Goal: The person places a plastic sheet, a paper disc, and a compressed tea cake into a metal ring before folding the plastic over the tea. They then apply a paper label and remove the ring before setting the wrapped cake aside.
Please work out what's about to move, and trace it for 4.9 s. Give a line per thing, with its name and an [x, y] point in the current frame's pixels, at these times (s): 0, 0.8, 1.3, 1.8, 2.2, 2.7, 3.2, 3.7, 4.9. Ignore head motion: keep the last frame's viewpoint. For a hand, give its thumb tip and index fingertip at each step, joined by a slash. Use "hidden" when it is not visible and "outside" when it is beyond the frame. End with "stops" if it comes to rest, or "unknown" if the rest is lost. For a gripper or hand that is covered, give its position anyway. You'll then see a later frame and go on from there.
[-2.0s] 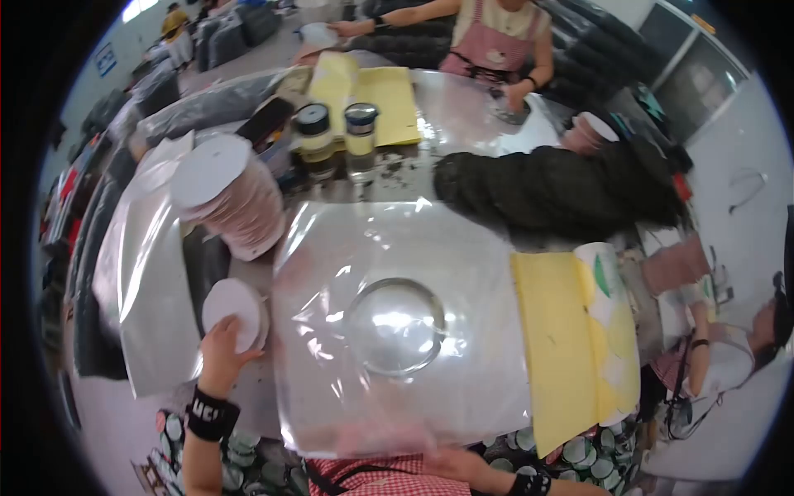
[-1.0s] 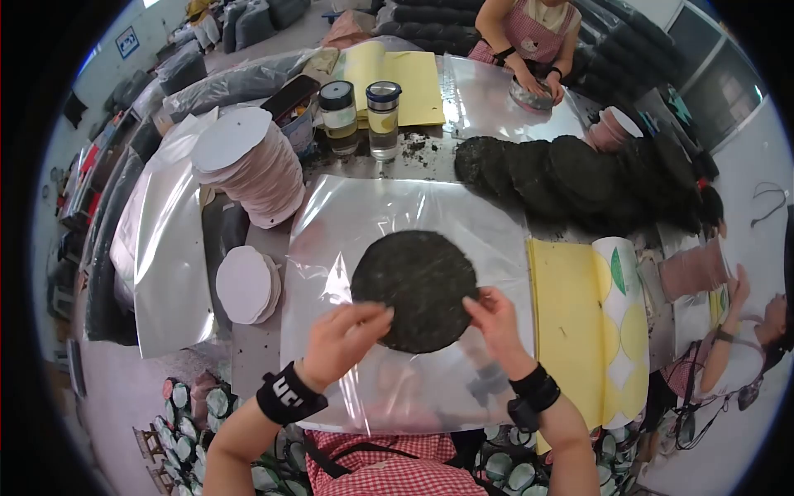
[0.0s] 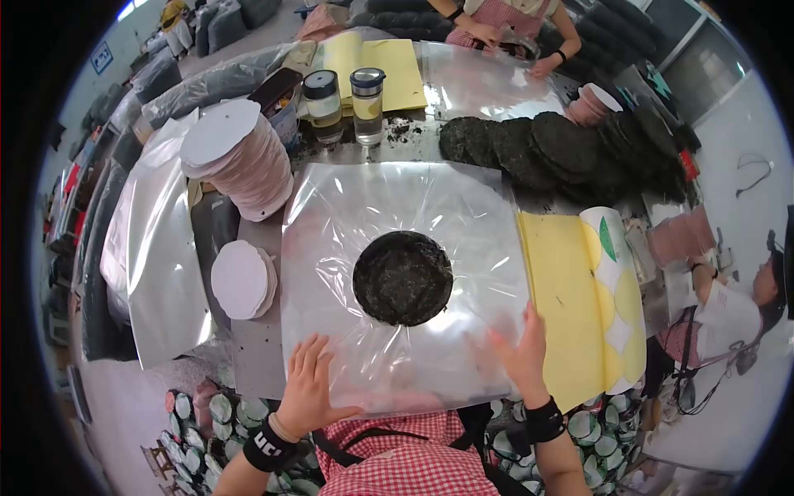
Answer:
metal ring: [403, 279] hidden hidden hidden hidden hidden hidden hidden [385, 353]
clear plastic sheet: [404, 285] [406, 264] [408, 264] [401, 279] [413, 291] [414, 298] [411, 298] [408, 298] hidden
dark round tea cake: [403, 278] [401, 279] [401, 284] [401, 289] [411, 295] [411, 297] [409, 299] [409, 298] hidden
round green and white label: [609, 237] [609, 237] [609, 237] [609, 237] [609, 237] [608, 236] [680, 215] [410, 299] hidden
left hand: [351, 391]/[339, 361] [404, 305]/[390, 300] [426, 313]/[417, 267] [401, 289]/[398, 280] [421, 318]/[422, 278] [420, 319]/[419, 279] [433, 327]/[424, 276] [425, 331]/[429, 294] [334, 392]/[330, 381]
right hand: [497, 326]/[528, 303] [432, 292]/[461, 254] [417, 306]/[410, 287] [411, 268]/[413, 270] [438, 296]/[438, 291] [601, 252]/[607, 248] [698, 239]/[701, 237] [419, 354]/[428, 291] [393, 371]/[383, 344]

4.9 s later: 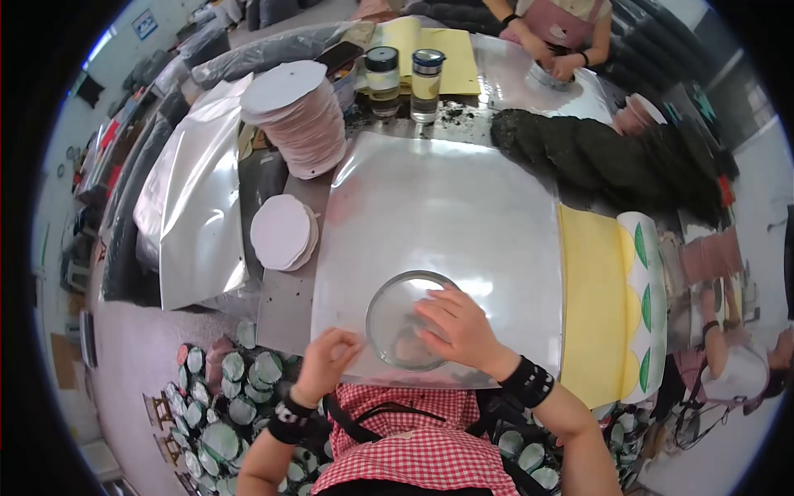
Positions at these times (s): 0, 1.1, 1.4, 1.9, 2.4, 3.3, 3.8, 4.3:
metal ring: [416, 320] [439, 246] [439, 246] [439, 246] [439, 246] [439, 246] [439, 246] hidden
clear plastic sheet: [434, 263] [442, 258] [442, 258] [442, 258] [442, 258] [442, 258] [435, 258] [431, 243]
white paper disc: [280, 232] [281, 226] [281, 225] [449, 238] hidden hidden hidden hidden
dark round tea cake: hidden [614, 153] [610, 152] [531, 176] [444, 237] [440, 242] stops
left hand: [358, 351]/[356, 340] [289, 265]/[280, 241] [287, 258]/[286, 249] [431, 279]/[440, 266] [427, 270]/[433, 201] [319, 249]/[322, 226] [329, 270]/[326, 253] [436, 273]/[427, 240]
right hand: [423, 335]/[417, 307] [460, 432]/[454, 420] [618, 179]/[614, 194] [565, 212]/[563, 216] [458, 256]/[464, 205] [582, 275]/[584, 255] [470, 284]/[498, 242] [429, 244]/[465, 198]

